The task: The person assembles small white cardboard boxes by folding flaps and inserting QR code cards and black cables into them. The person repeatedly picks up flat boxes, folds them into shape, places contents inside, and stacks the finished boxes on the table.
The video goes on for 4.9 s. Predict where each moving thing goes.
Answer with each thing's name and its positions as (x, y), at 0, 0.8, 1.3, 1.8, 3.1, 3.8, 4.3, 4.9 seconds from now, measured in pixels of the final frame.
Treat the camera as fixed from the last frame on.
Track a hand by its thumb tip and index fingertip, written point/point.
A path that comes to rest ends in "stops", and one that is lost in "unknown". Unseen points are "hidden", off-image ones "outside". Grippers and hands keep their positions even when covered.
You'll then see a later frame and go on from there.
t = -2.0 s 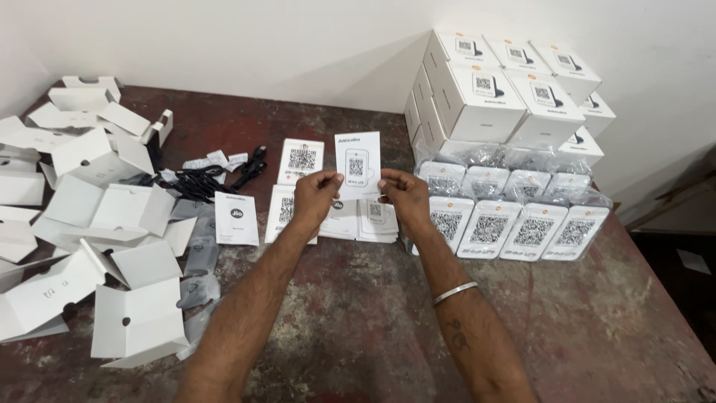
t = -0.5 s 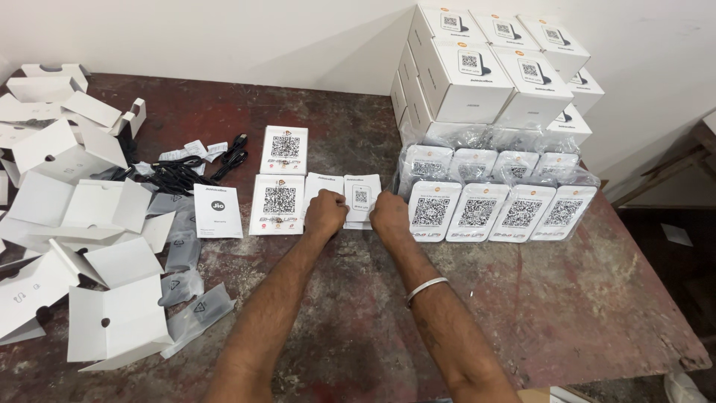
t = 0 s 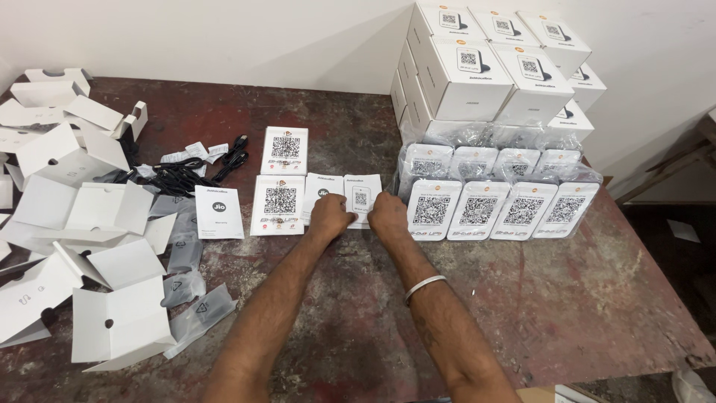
white Jio logo leaflet: (219, 212) (219, 212) (219, 212) (220, 199) (223, 199) (198, 187) (221, 175) (311, 165)
left hand: (355, 218)/(345, 212) (350, 223)/(345, 209) (325, 204)/(317, 183) (231, 208)/(225, 195) (200, 199)/(198, 192) (170, 197)/(172, 191) (192, 187)/(192, 176) (289, 186)/(289, 180)
right hand: (378, 208)/(379, 206) (370, 209)/(373, 204) (340, 199)/(343, 195) (278, 226)/(280, 220) (255, 225)/(258, 216) (224, 208)/(226, 201) (248, 194)/(249, 192) (331, 189)/(330, 187)

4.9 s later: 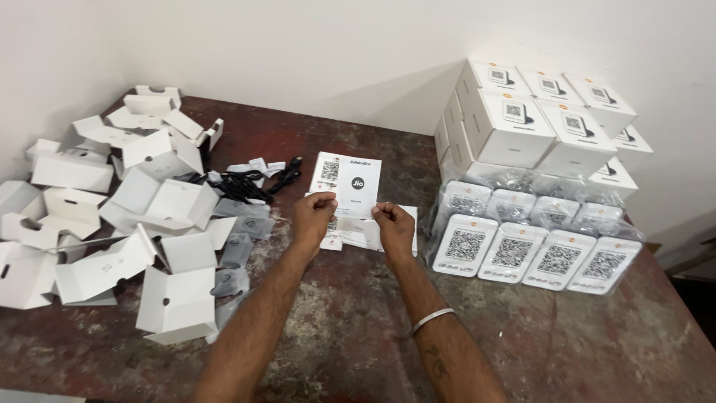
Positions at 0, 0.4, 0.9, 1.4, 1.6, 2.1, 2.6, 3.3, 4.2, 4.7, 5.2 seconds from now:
white Jio logo leaflet: (357, 187) (368, 198) (364, 216) (364, 222) stops
left hand: (337, 202)/(337, 197) (351, 211)/(348, 205) (346, 225)/(344, 221) (345, 229)/(345, 225) (346, 230)/(345, 227) (346, 233)/(343, 232) (346, 233)/(344, 234) (344, 227)/(345, 227) (271, 223)/(272, 220) (246, 227)/(247, 222) (233, 222)/(237, 218)
right hand: (374, 209)/(373, 208) (385, 220)/(388, 218) (382, 232)/(384, 232) (379, 237)/(382, 238) (378, 237)/(381, 240) (362, 252)/(373, 235) (362, 247)/(370, 237) (357, 238)/(363, 237) (286, 231)/(285, 225) (258, 227)/(257, 219) (246, 220)/(242, 212)

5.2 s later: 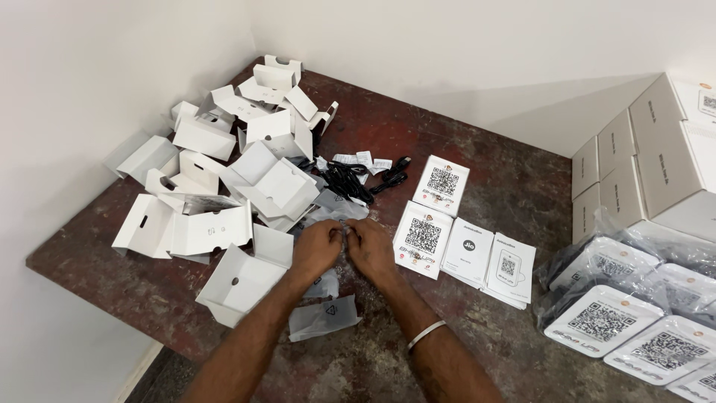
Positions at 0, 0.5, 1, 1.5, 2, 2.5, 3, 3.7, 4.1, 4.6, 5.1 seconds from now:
white folded cardboard insert: (274, 182) (273, 184) (273, 181) (284, 171) (369, 161) (425, 203) (476, 210) (464, 237) (463, 221) (474, 236) (447, 228)
left hand: (339, 233)/(342, 228) (322, 205)/(315, 188) (300, 196)/(292, 198) (271, 156)/(273, 156) (303, 154)/(314, 151) (384, 162)/(395, 164) (437, 159)/(440, 163) (466, 256)/(455, 232) (420, 243)/(405, 204) (457, 251)/(451, 232) (416, 239)/(434, 222)
right hand: (351, 232)/(349, 221) (367, 203)/(369, 188) (350, 213)/(352, 201) (314, 219)/(341, 169) (396, 197)/(434, 174) (499, 219)/(463, 202) (513, 240)/(505, 227) (494, 263)/(484, 250) (485, 259)/(483, 246) (464, 298)/(458, 281) (515, 267)/(513, 246)

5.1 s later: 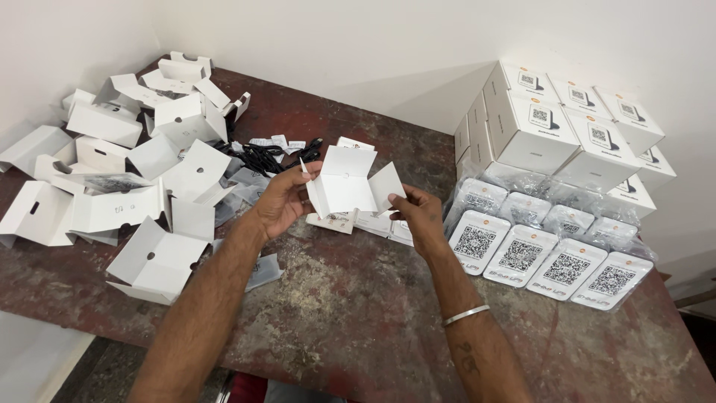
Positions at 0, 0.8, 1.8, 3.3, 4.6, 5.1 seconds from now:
white folded cardboard insert: (348, 188) (392, 172) (399, 159) stops
left hand: (309, 174)/(326, 167) (360, 171)/(362, 161) (376, 146)/(374, 139) (361, 139)/(353, 132) (316, 198)/(310, 199) (327, 181)/(323, 178)
right hand: (392, 197)/(392, 185) (430, 182)/(437, 162) (432, 166)/(432, 166) (429, 151)/(437, 142) (332, 234)/(333, 209) (333, 231)/(334, 216)

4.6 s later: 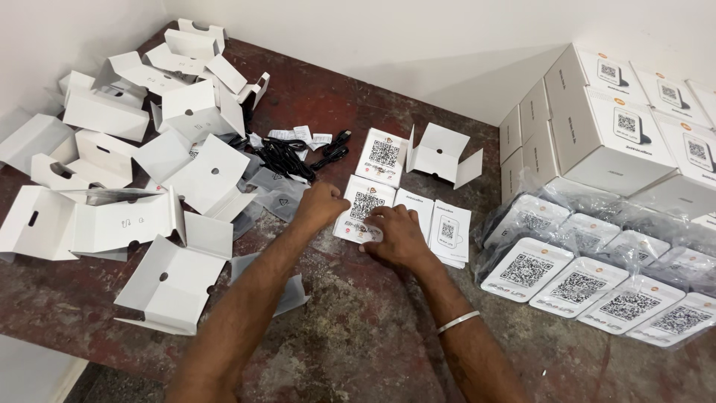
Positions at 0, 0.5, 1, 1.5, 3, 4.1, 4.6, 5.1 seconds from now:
stack of QR code cards: (383, 157) (383, 157) (383, 157) (383, 155) (384, 147) (386, 150) (379, 168) (371, 206)
left hand: (345, 207)/(337, 205) (355, 184)/(350, 178) (363, 187)/(347, 174) (363, 167)/(356, 166) (369, 166)/(344, 150) (374, 153)/(366, 150) (356, 177)/(358, 170) (346, 246)/(342, 225)
right hand: (363, 253)/(364, 222) (364, 250)/(365, 230) (364, 250)/(366, 229) (387, 186)/(395, 187) (383, 169)/(393, 172) (394, 171)/(398, 177) (391, 182)/(392, 186) (384, 223)/(390, 227)

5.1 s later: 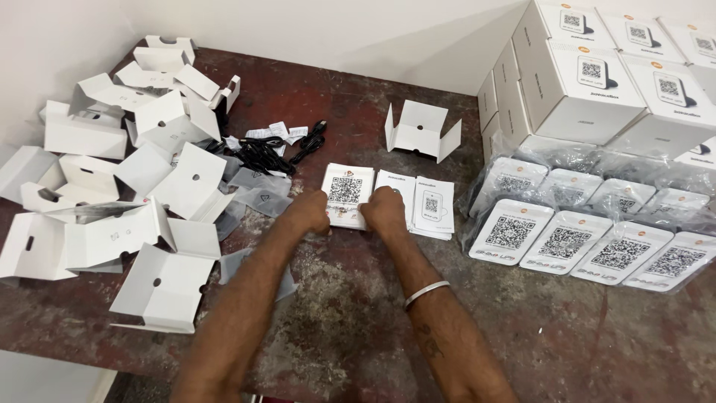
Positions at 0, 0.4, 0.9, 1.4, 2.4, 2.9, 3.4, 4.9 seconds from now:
white folded cardboard insert: (189, 182) (189, 182) (189, 182) (189, 182) (183, 170) (201, 136) (324, 128) (426, 126)
left hand: (328, 234)/(322, 215) (323, 225)/(320, 210) (322, 224)/(320, 212) (295, 189)/(293, 177) (167, 178)/(166, 167) (164, 142)/(110, 136) (278, 131)/(275, 131) (395, 125)/(389, 122)
right hand: (362, 207)/(370, 210) (353, 237)/(371, 221) (354, 234)/(370, 222) (317, 199)/(322, 188) (215, 181)/(227, 164) (270, 142)/(266, 127) (386, 155)/(390, 148) (461, 128)/(470, 122)

